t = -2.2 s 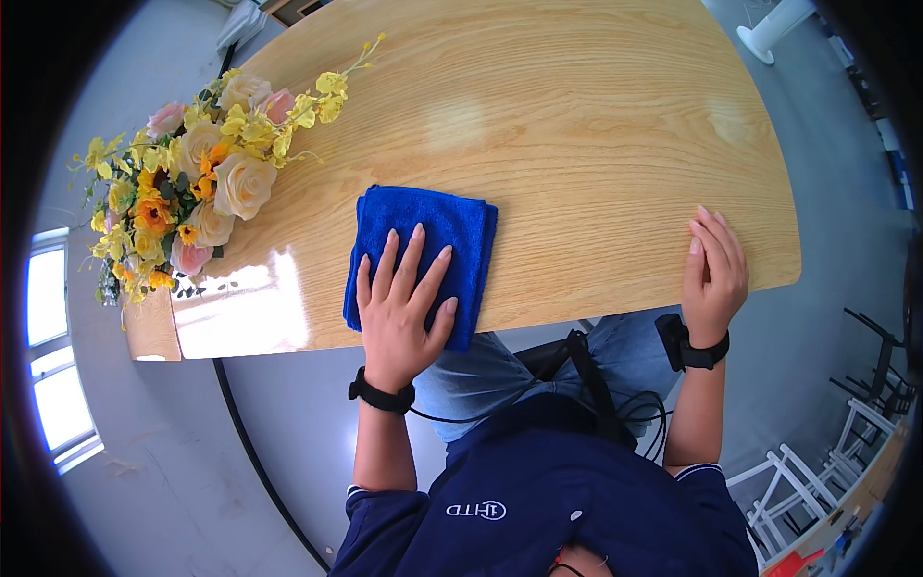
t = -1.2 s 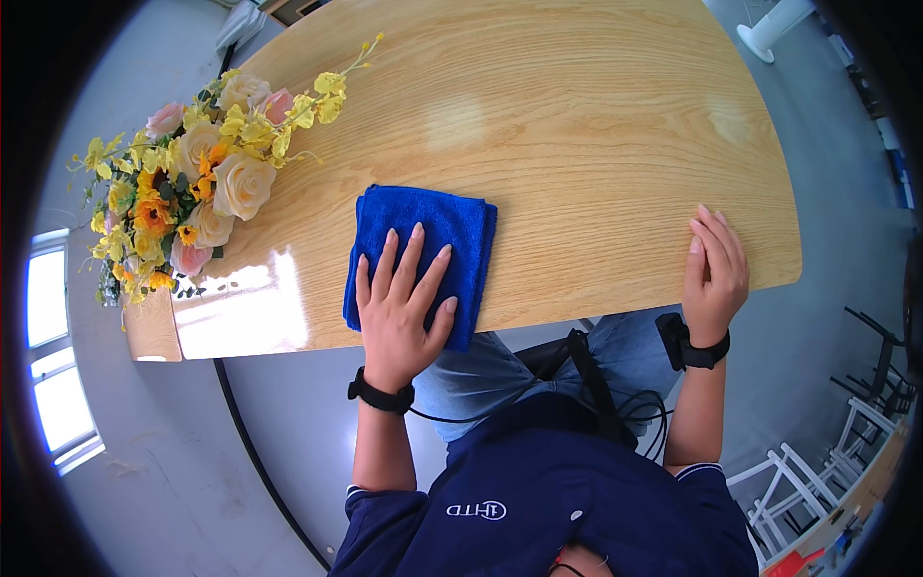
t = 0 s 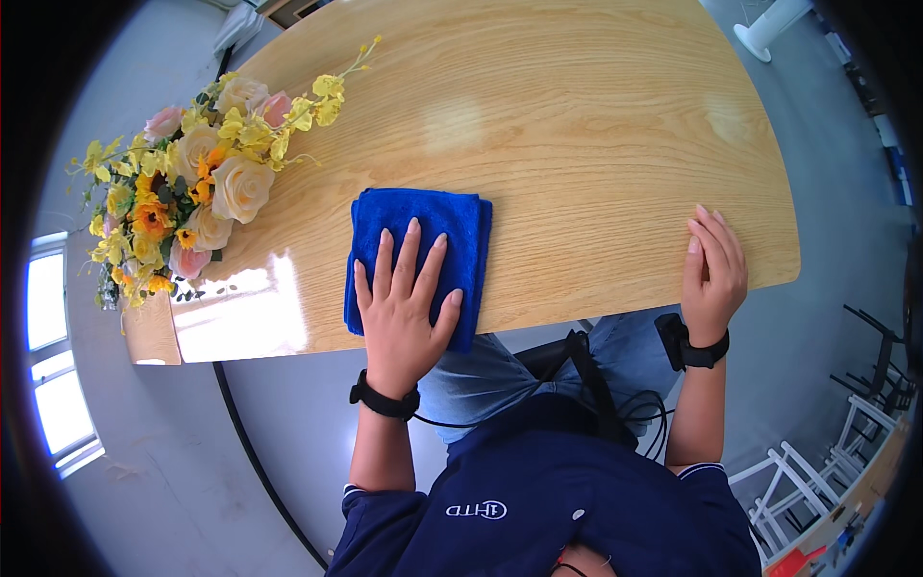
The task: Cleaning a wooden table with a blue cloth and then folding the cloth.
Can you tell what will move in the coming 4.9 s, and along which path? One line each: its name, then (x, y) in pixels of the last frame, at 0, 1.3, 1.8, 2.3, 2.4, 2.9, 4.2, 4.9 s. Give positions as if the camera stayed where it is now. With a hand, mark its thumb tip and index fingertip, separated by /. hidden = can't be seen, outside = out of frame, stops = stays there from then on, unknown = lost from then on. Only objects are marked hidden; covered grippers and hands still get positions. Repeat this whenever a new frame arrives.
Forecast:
blue cloth: hidden hidden hidden (410, 269) (410, 269) (412, 268) (399, 280) (289, 297)

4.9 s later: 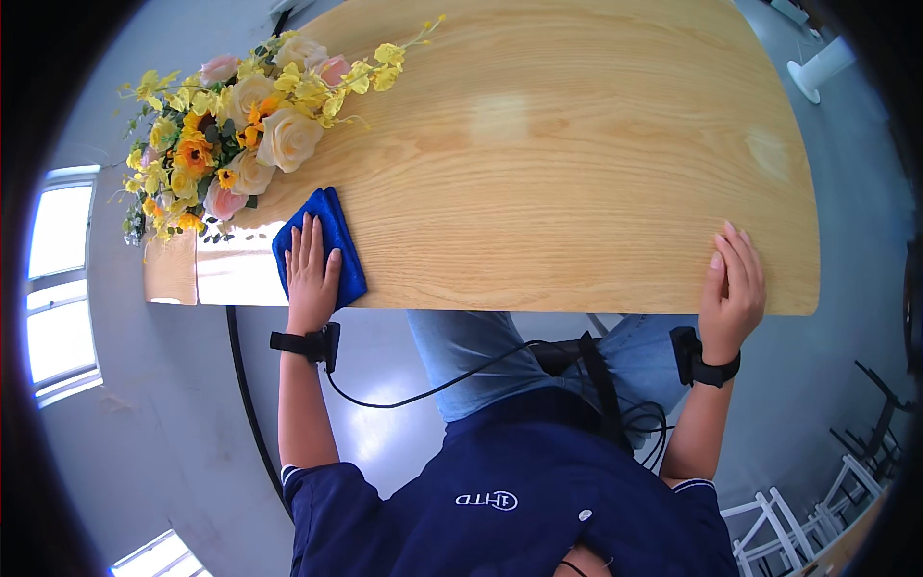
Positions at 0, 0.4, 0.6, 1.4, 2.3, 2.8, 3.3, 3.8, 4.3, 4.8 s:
blue cloth: (319, 251) (280, 260) (257, 271) (233, 283) (217, 279) (215, 275) (231, 272) (285, 265) (373, 254) (515, 253)
left hand: (337, 251)/(317, 218) (286, 253)/(269, 230) (258, 267)/(256, 247) (228, 280)/(230, 262) (218, 267)/(209, 261) (215, 256)/(206, 256) (231, 264)/(219, 251) (290, 264)/(271, 239) (400, 259)/(369, 217) (569, 289)/(545, 221)
right hand: (721, 256)/(721, 239) (725, 258)/(724, 240) (728, 258)/(724, 239) (745, 261)/(748, 227) (737, 258)/(742, 226) (727, 250)/(734, 224) (724, 248)/(728, 223) (722, 254)/(726, 232) (724, 257)/(728, 234) unknown

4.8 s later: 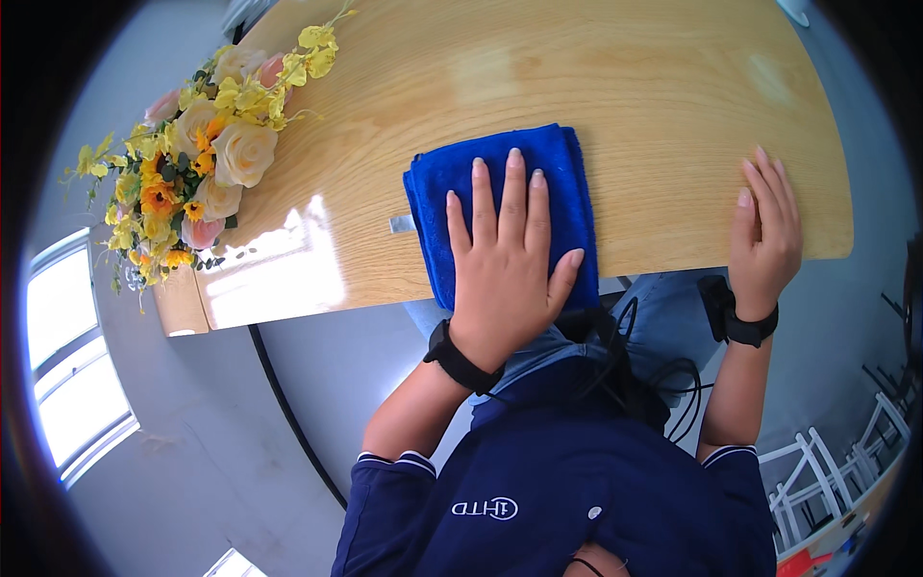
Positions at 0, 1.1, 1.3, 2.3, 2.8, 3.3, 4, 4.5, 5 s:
blue cloth: (503, 218) (264, 256) (257, 247) (415, 59) (311, 139) (301, 141) (700, 10) (734, 16) (404, 7)
left hand: (572, 249)/(531, 176) (268, 252)/(267, 232) (263, 244)/(263, 225) (457, 52)/(416, 19) (325, 114)/(311, 93) (307, 124)/(310, 102) (739, 37)/outside (773, 50)/(741, 0) outside

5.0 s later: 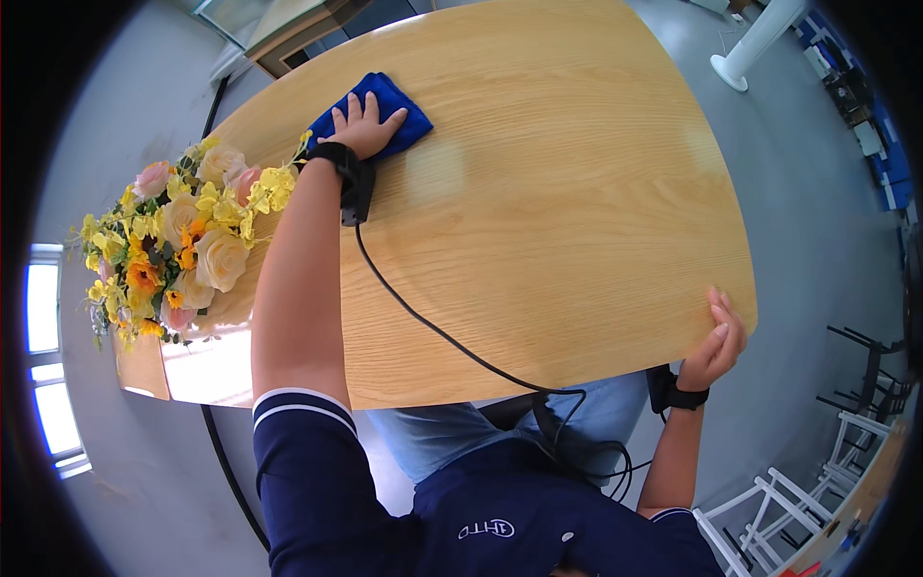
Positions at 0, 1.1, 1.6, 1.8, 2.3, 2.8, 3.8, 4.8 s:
blue cloth: (369, 124) (340, 142) (340, 142) (340, 142) (362, 137) (672, 71) (512, 164) (535, 181)
left hand: (396, 116)/(369, 98) (397, 203)/(438, 181) (413, 214)/(412, 223) (408, 227)/(404, 235) (402, 234)/(400, 256) (408, 227)/(401, 249) (406, 207)/(409, 226) (459, 375)/(502, 360)

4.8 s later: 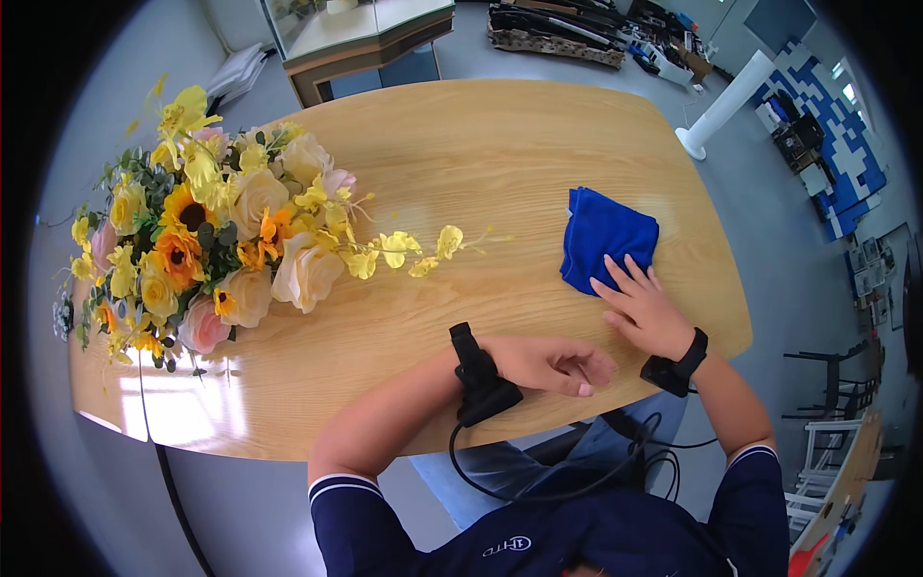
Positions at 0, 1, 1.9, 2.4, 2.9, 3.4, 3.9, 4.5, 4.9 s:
blue cloth: (609, 242) (551, 266) (552, 274) (557, 276) (558, 277) (556, 278) (558, 279) (562, 268) (660, 254)
left hand: (589, 395)/(609, 382) (587, 404)/(601, 399) (593, 404)/(610, 390) (599, 398)/(615, 384) (600, 396)/(617, 382) (600, 397)/(618, 381) (600, 397)/(619, 381) (591, 401)/(609, 386) (583, 338)/(589, 321)
right hand: (608, 318)/(593, 283) (596, 336)/(578, 292) (542, 243)/(513, 217) (521, 235)/(503, 220) (518, 237)/(504, 225) (507, 235)/(490, 226) (504, 237)/(495, 226) (632, 243)/(619, 233) (756, 273)/(768, 262)

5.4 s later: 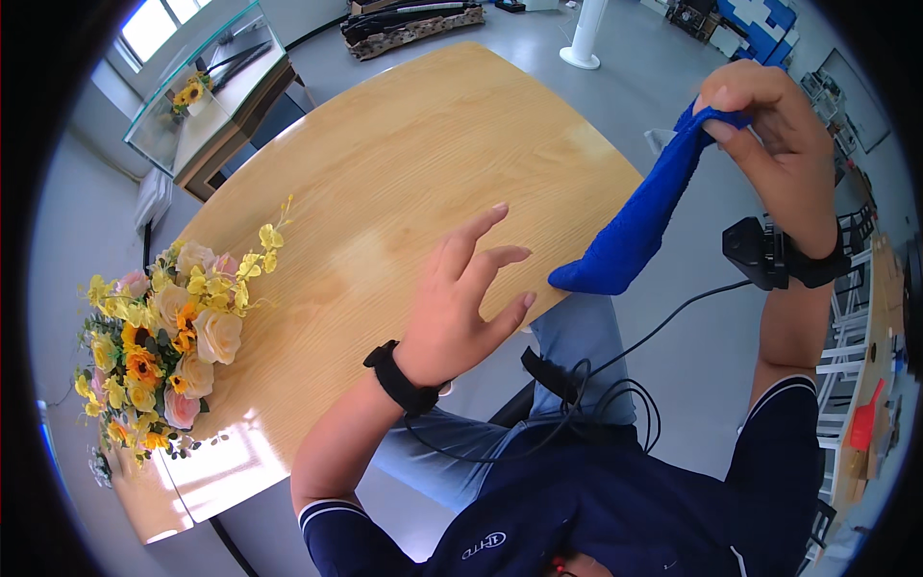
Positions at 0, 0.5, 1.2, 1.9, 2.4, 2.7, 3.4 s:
blue cloth: (639, 216) (685, 232) (684, 247) (650, 235) (570, 272) (546, 287) (459, 236)
left hand: (519, 298)/(521, 252) (618, 332)/(615, 301) (604, 356)/(587, 344) (532, 358)/(510, 357) (449, 362)/(424, 356) (405, 386)/(392, 373) (330, 342)/(310, 342)
right hand: (716, 130)/(718, 105) (771, 201)/(782, 172) (785, 228)/(799, 196) (751, 198)/(764, 179) (718, 171)/(723, 151) (710, 169)/(717, 150) (623, 141)/(624, 130)

